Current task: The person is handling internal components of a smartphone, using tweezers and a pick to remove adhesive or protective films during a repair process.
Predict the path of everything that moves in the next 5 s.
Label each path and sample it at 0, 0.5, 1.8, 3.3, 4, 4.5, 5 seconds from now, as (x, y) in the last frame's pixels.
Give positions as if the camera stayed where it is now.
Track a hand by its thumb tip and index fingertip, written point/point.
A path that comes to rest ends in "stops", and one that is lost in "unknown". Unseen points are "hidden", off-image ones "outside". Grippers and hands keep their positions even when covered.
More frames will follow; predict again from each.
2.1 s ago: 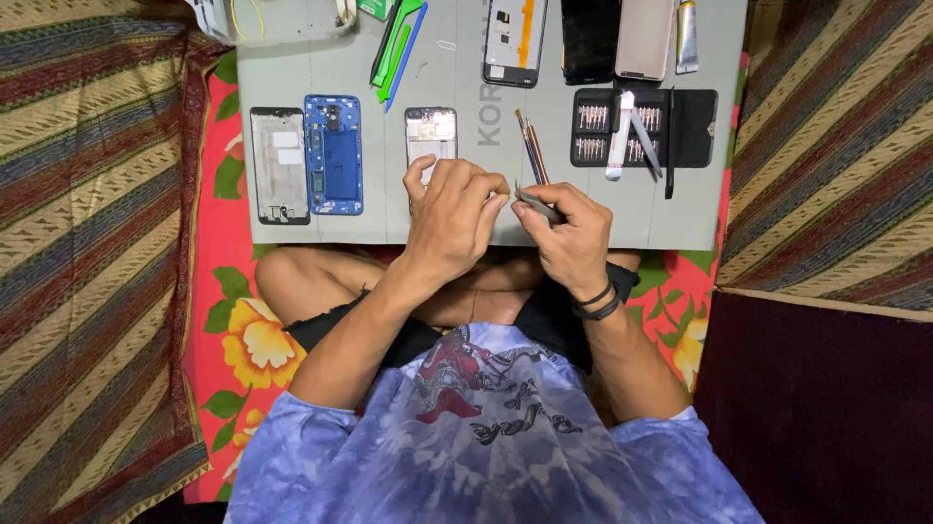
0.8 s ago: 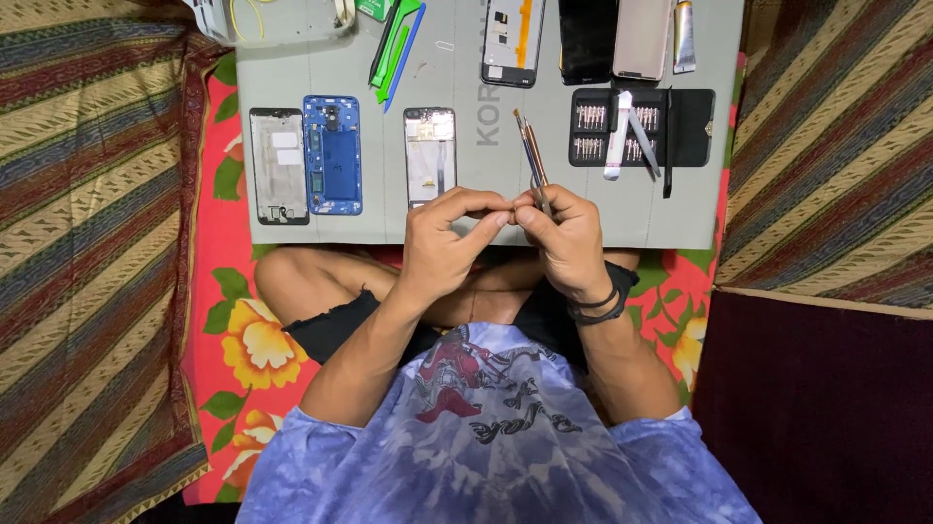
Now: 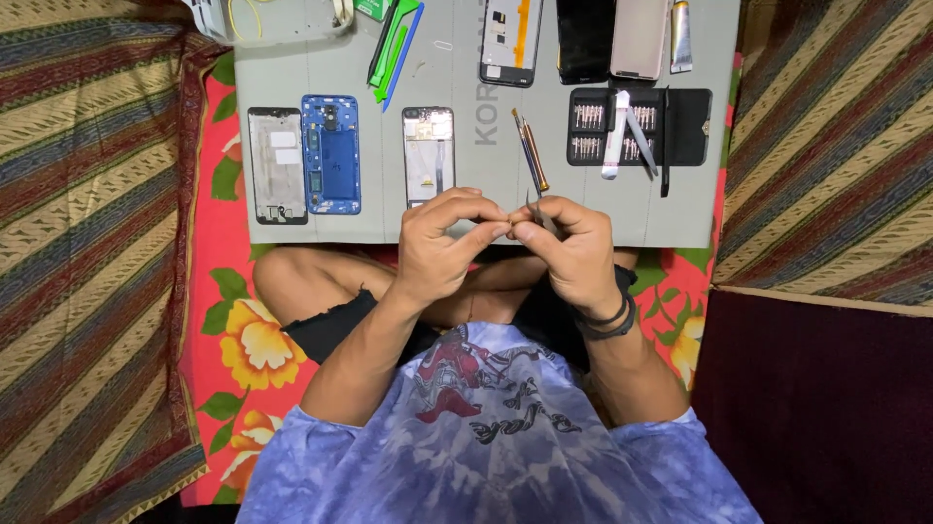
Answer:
curved metal tweezers: (542, 218) (535, 245) (539, 247) (543, 228) (545, 221) (538, 240) (535, 244)
left hand: (507, 221)/(504, 218) (503, 245)/(496, 236) (507, 244)/(501, 232) (512, 220)/(509, 210) (491, 209)/(491, 202) (500, 227)/(499, 221) (505, 237)/(504, 230)
right hand: (510, 226)/(511, 221) (532, 253)/(518, 245) (531, 253)/(522, 247) (538, 224)/(532, 220) (544, 220)/(541, 206) (529, 241)/(525, 228) (526, 247)/(525, 234)

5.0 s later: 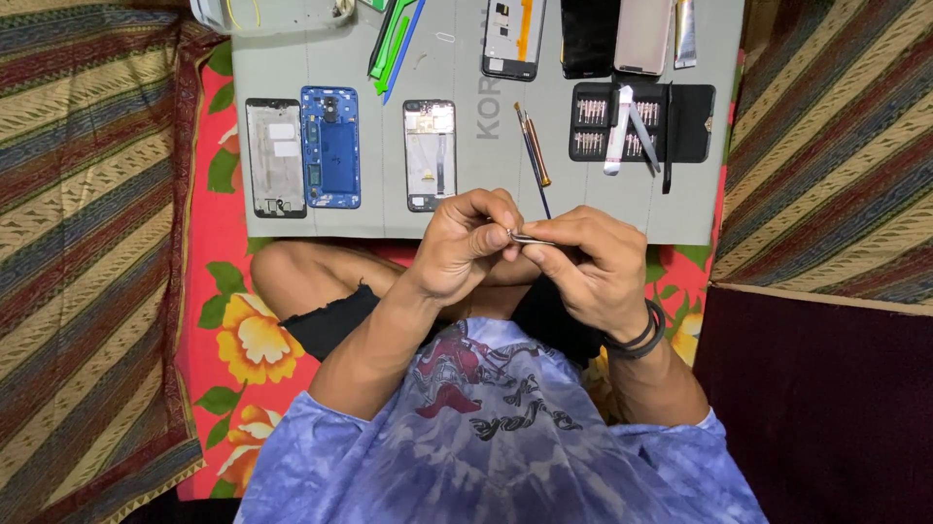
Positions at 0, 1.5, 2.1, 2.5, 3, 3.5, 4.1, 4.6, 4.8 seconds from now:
curved metal tweezers: (536, 240) (543, 218) (543, 217) (542, 223) (541, 219) (536, 218) (559, 220) (569, 225) (569, 226)
left hand: (505, 232)/(504, 225) (520, 214)/(519, 197) (520, 210)/(518, 193) (519, 215)/(517, 201) (516, 216)/(517, 197) (512, 211)/(513, 201) (476, 159)/(481, 159) (477, 145)/(474, 139) (503, 154)/(506, 144)
right hand: (528, 243)/(527, 230) (537, 219)/(536, 206) (541, 215)/(539, 202) (534, 226)/(534, 214) (537, 217)/(534, 207) (534, 221)/(531, 211) (552, 221)/(557, 209) (562, 226)/(566, 213) (563, 224)/(567, 214)

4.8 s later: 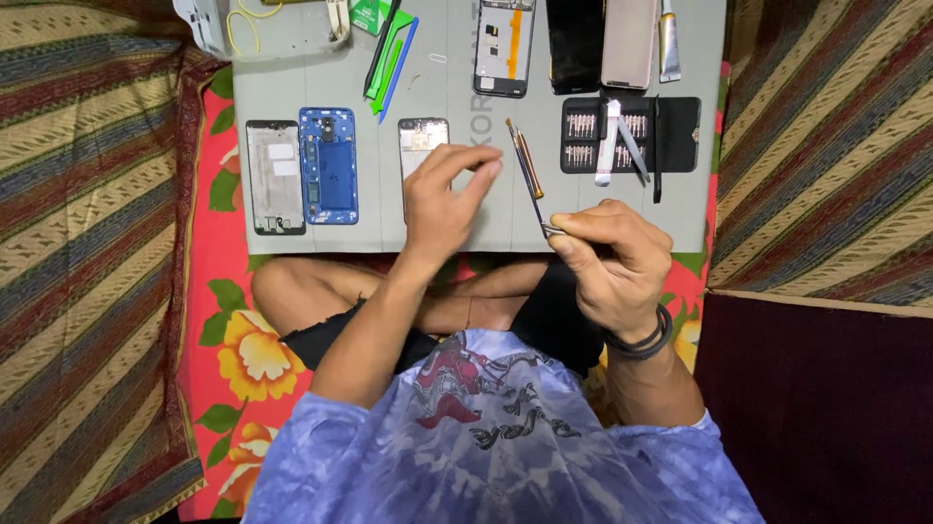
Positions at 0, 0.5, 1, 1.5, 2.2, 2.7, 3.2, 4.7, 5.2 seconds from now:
curved metal tweezers: (560, 231) (550, 234) (547, 240) (550, 248) (556, 248) (570, 245) (567, 248) (571, 267) (577, 282)
left hand: (497, 165)/(499, 155) (529, 227)/(527, 218) (526, 234)/(526, 227) (530, 243)/(527, 234) (530, 244)/(527, 237) (534, 245)/(528, 238) (538, 244)/(531, 239) (544, 263)/(533, 249) (540, 275)/(531, 261)
right hand: (554, 230)/(557, 220) (540, 236)/(545, 223) (549, 237)/(547, 226) (545, 244)/(546, 233) (553, 245)/(553, 234) (572, 243)/(575, 228) (570, 247)/(575, 235) (572, 261)/(579, 255) (579, 273)/(585, 270)

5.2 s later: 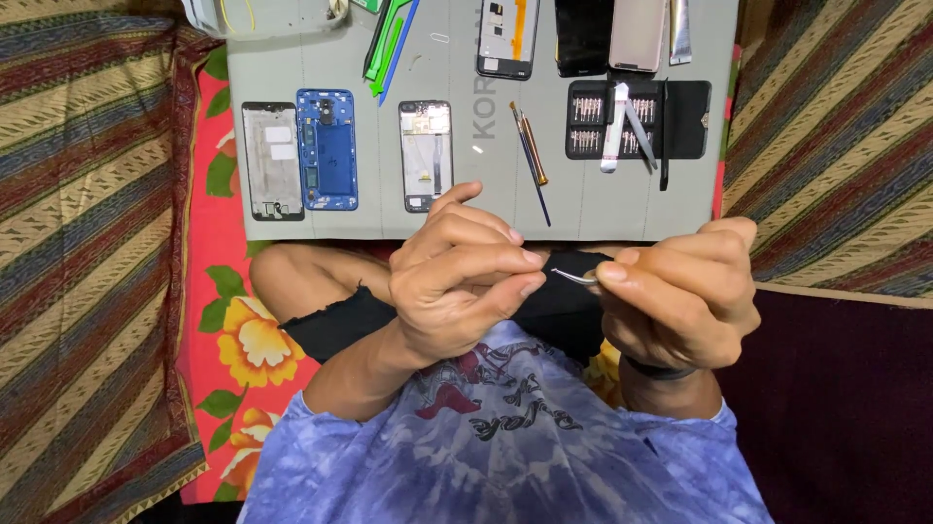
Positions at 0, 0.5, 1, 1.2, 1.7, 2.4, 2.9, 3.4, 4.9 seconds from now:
curved metal tweezers: (583, 281) (584, 284) (581, 275) (581, 261) (523, 153) (506, 139) stops
opened black phone with exposed circuit board: (426, 154) (426, 154) (426, 154) (426, 154) (426, 154) (424, 139) (428, 134) (425, 133) (433, 129)
left hand: (545, 274)/(535, 259) (544, 280)/(533, 268) (497, 208)/(490, 198) (454, 169)/(450, 157) (431, 178)/(425, 164) (427, 177)/(431, 172) (433, 179)/(435, 173) (431, 181)/(434, 172) (456, 165)/(404, 86)
right hand: (586, 272)/(592, 269) (586, 271)/(590, 273) (584, 229)/(588, 230) (572, 200)/(575, 200) (519, 151)/(522, 147) (504, 140)/(506, 138) (505, 136)/(507, 134) stops

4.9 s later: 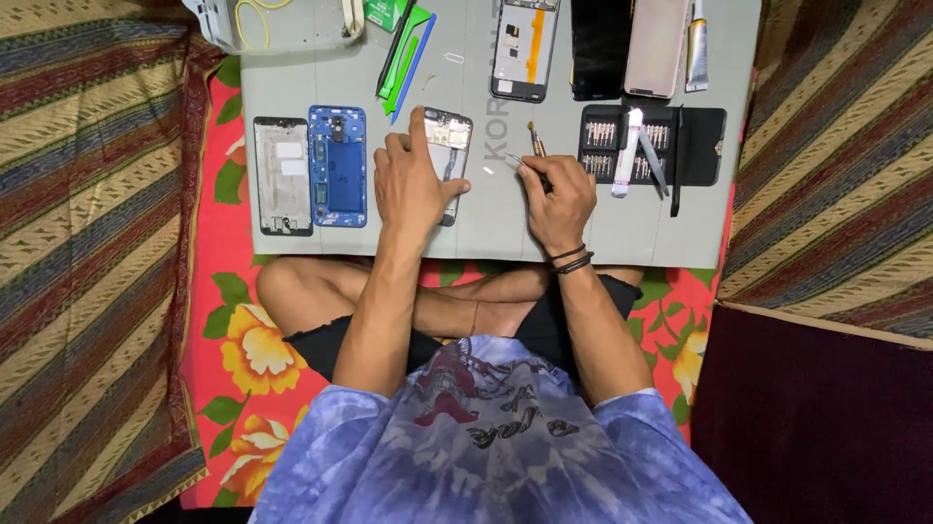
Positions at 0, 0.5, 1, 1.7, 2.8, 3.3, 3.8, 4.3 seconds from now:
opened black phone with exposed circuit board: (445, 166) (449, 176) (485, 227) (512, 317) (512, 308) stops
left hand: (463, 189)/(415, 111) (448, 163)/(427, 138) (475, 199)/(471, 168) (497, 306)/(491, 232) (499, 291)/(494, 219) (499, 290)/(497, 221) (500, 284)/(495, 212) (499, 281)/(494, 212)

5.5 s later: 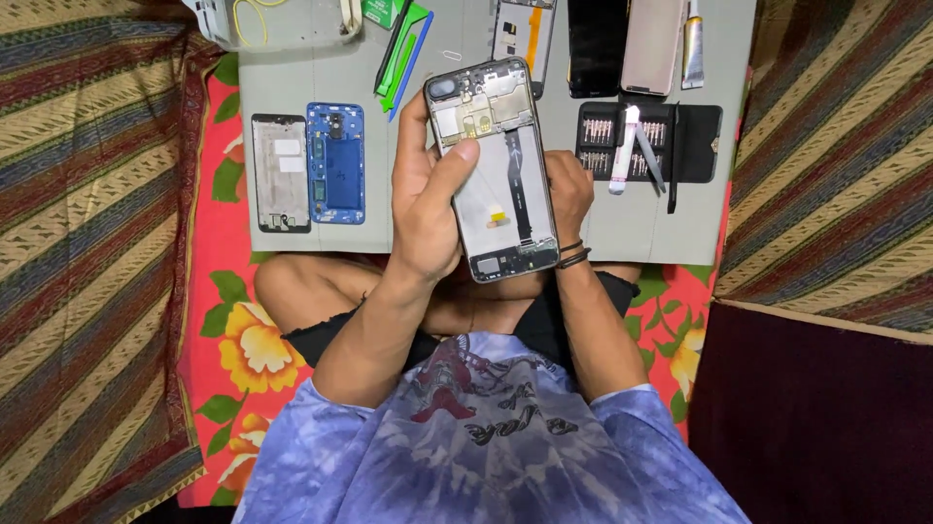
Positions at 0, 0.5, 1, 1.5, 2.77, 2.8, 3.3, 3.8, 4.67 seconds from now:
opened black phone with exposed circuit board: (493, 170) (456, 165) (444, 177) (441, 171) (439, 164) stops
left hand: (471, 152)/(450, 84) (444, 146)/(423, 110) (432, 157)/(420, 135) (428, 154)/(413, 135) (422, 147)/(411, 126) (421, 145)/(411, 125) stops

